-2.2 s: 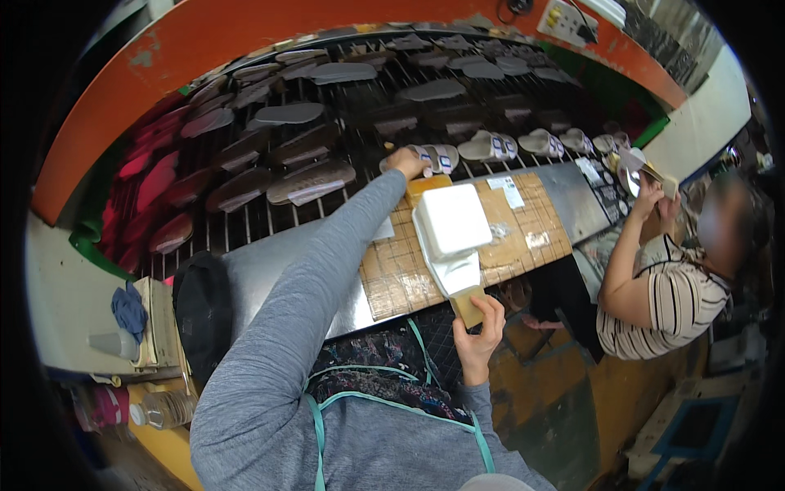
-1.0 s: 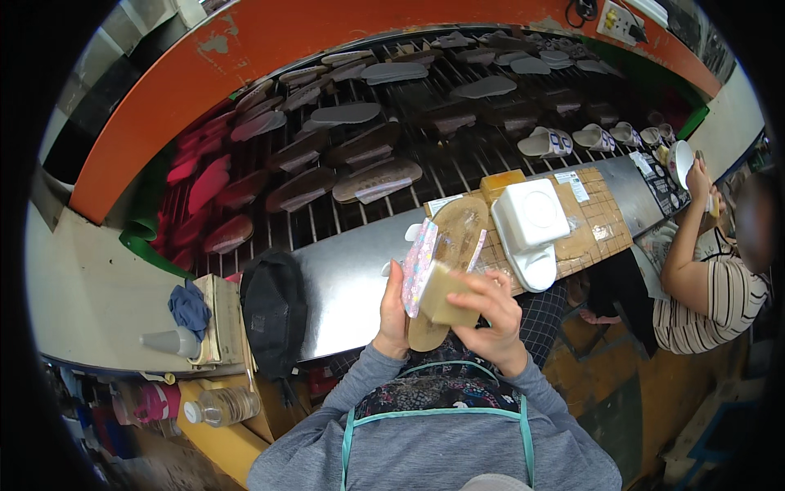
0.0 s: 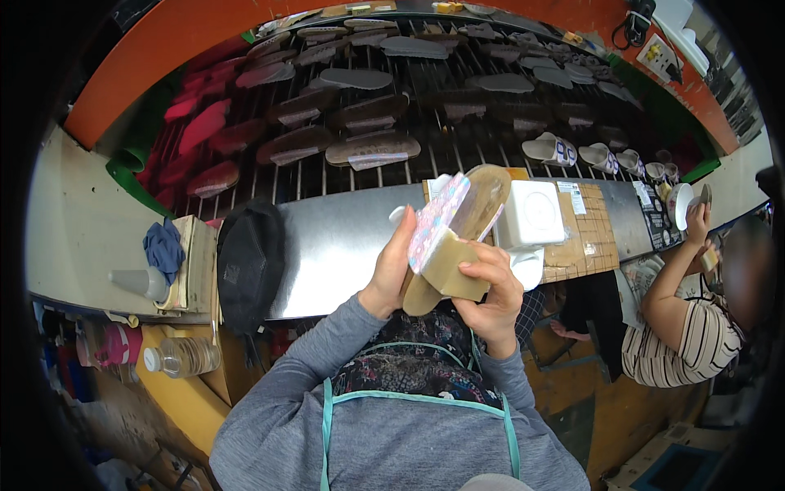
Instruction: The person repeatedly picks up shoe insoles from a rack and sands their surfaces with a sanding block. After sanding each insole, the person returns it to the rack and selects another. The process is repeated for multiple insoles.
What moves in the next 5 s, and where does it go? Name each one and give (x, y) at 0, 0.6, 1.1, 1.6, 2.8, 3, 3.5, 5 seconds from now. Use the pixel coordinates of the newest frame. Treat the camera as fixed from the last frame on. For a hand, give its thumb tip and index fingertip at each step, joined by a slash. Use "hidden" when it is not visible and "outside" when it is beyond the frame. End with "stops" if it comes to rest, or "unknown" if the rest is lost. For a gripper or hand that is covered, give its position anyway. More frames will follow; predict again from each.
tan sanding block: (456, 268) (460, 249) (424, 267) (455, 261) (515, 289) (533, 301) (488, 293) (473, 309)
sandal insole with pastel straps: (454, 236) (460, 211) (386, 161) (380, 165) (377, 172) (389, 202) (410, 238) (463, 228)
left hand: (404, 205)/(451, 202) (402, 189)/(457, 186) (328, 195)/(377, 158) (325, 170)/(372, 142) (318, 178)/(345, 154) (316, 233)/(335, 183) (399, 190)/(433, 192) (460, 160)/(475, 182)
right hand: (449, 287)/(461, 265) (459, 281)/(469, 249) (417, 287)/(447, 249) (442, 286)/(452, 257) (496, 303)/(514, 281) (524, 311)/(542, 294) (484, 317)/(516, 283) (478, 328)/(482, 307)

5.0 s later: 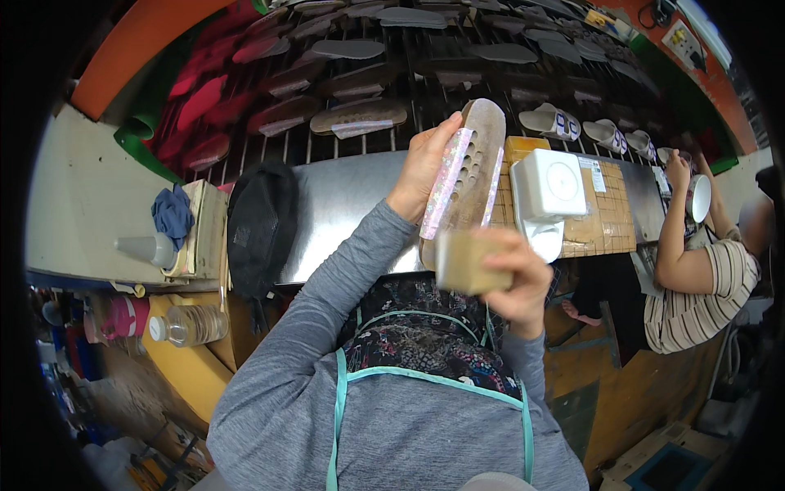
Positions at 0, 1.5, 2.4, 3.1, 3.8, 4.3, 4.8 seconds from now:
tan sanding block: (473, 260) (496, 211) (496, 245) (473, 239) (505, 245) (505, 253) (562, 277)
sandal insole with pastel straps: (464, 182) (467, 194) (426, 176) (424, 164) (454, 102) (448, 99) (448, 99)
sandal insole with pastel straps: (549, 122) (549, 122) (549, 122) (549, 122) (549, 122) (554, 119) (555, 107)
left hand: (458, 116)/(475, 138) (442, 119)/(466, 135) (381, 126)/(426, 127) (365, 114)/(410, 113) (405, 104)/(417, 99) (544, 118)/(543, 124) (500, 122)/(514, 115)
right hand: (479, 282)/(482, 256) (487, 242)/(498, 208) (475, 255)/(511, 249) (457, 266)/(482, 242) (501, 255)/(518, 237) (502, 268)/(521, 246) (550, 285)/(572, 279)

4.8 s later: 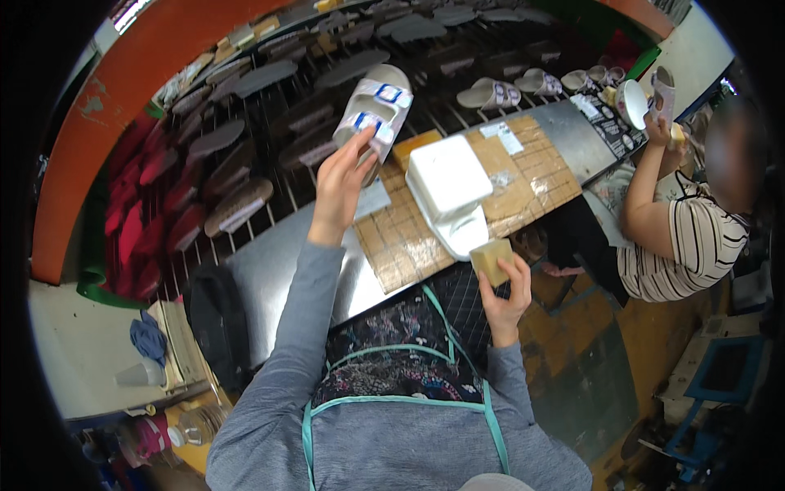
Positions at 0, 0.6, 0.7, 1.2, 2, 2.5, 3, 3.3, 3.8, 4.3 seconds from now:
tan sanding block: (492, 261) (482, 265) (493, 255) (343, 306) (360, 267) (409, 185) (333, 282) (332, 226) (338, 288) (351, 232)
sandal insole with pastel straps: (374, 117) (342, 238) (350, 246) (323, 263) (332, 260) (358, 252) (261, 198) (286, 194) (269, 192) (290, 221)
left hand: (351, 151)/(368, 132) (366, 251)/(356, 230) (336, 236)/(359, 222) (297, 269)/(336, 251) (310, 252)/(352, 237) (324, 221)/(375, 203) (243, 237)/(279, 191) (259, 221)/(298, 185) (249, 221)/(280, 186) (265, 229)/(303, 199)
right hand: (484, 273)/(501, 260) (478, 272)/(494, 255) (480, 270)/(505, 251) (363, 316)/(355, 302) (368, 290)/(365, 269) (405, 228)/(413, 192) (342, 306)/(346, 271) (340, 263)/(339, 228) (349, 303)/(348, 280) (350, 255)/(345, 223)

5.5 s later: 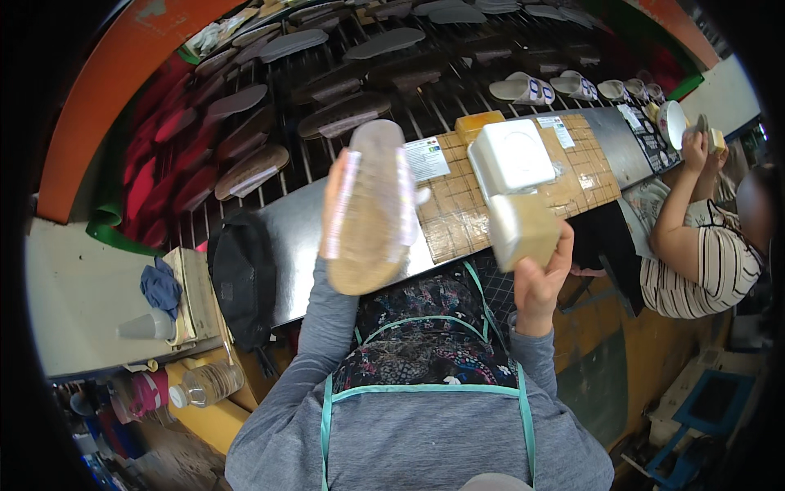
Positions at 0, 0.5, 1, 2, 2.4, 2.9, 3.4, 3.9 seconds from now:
tan sanding block: (524, 230) (430, 231) (425, 229) (395, 251) (393, 233) (426, 220) (433, 265) (438, 196)
sandal insole with pastel straps: (370, 206) (377, 243) (364, 248) (292, 182) (288, 195) (344, 248) (326, 196) (345, 222)
left hand: (346, 167)/(387, 156) (382, 178)/(409, 190) (382, 170)/(408, 184) (253, 156)/(288, 144) (273, 153)/(304, 143) (361, 138)/(391, 150) (295, 154)/(341, 137) (344, 154)/(375, 177)
right hand: (514, 266)/(541, 220) (441, 259)/(433, 230) (436, 255)/(427, 227) (407, 275)/(400, 247) (407, 264)/(400, 233) (434, 256)/(421, 224) (422, 282)/(444, 262) (424, 220)/(451, 193)

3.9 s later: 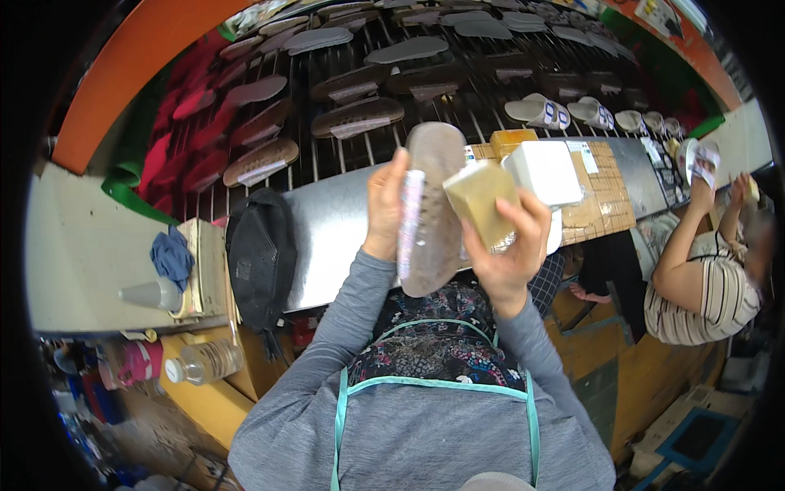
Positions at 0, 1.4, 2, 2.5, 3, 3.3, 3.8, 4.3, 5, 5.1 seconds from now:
tan sanding block: (482, 201) (484, 235) (488, 237) (490, 235) (493, 234) (491, 238) (506, 268) (557, 257) (455, 260) (450, 270)
sandal insole with pastel straps: (357, 118) (357, 118) (357, 118) (341, 122) stops
sandal insole with pastel straps: (429, 209) (443, 93) (446, 115) (428, 123) stops
sandal insole with pastel straps: (537, 113) (537, 113) (537, 113) (537, 113) (537, 113) (535, 113) (540, 102) (474, 217) (455, 223) (451, 223)
left hand: (393, 149)/(419, 176) (414, 105)/(415, 108) (437, 122)/(430, 101) (402, 146)/(408, 89) (452, 152)/(465, 92) (493, 141)/(503, 120) (525, 101)/(514, 104) (466, 258)/(461, 231) (394, 224)/(445, 214) (392, 224)/(442, 214)
right hand: (464, 222)/(497, 200) (490, 246)/(496, 221) (494, 249)/(499, 222) (498, 247)/(502, 219) (501, 246)/(504, 219) (498, 251)/(501, 223) (505, 279)/(530, 256) (546, 269)/(562, 254) (467, 284)/(462, 259) (464, 285)/(461, 259)

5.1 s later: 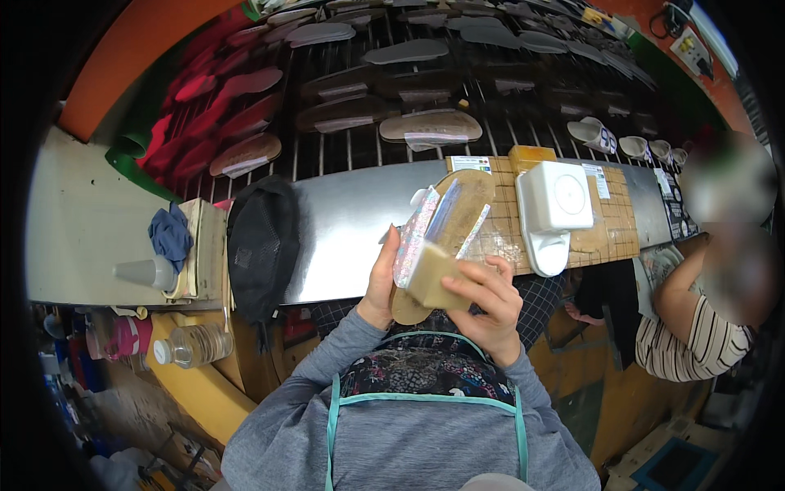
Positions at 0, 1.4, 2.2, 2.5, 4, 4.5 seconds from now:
tan sanding block: (439, 279) (551, 204) (485, 231) (449, 265) (568, 272) (528, 266)
sandal insole with pastel straps: (442, 237) (501, 229) (448, 158) (419, 147) (455, 171) (448, 222)
left hand: (388, 225)/(439, 220) (455, 194)/(503, 197) (382, 163)/(445, 145) (358, 149)/(412, 130) (336, 209)/(372, 147) (433, 169)/(471, 174)
right hand: (452, 295)/(451, 270) (533, 241)/(565, 213) (469, 258)/(501, 219) (459, 286)/(458, 256) (559, 285)/(578, 266) (522, 298)/(558, 259)

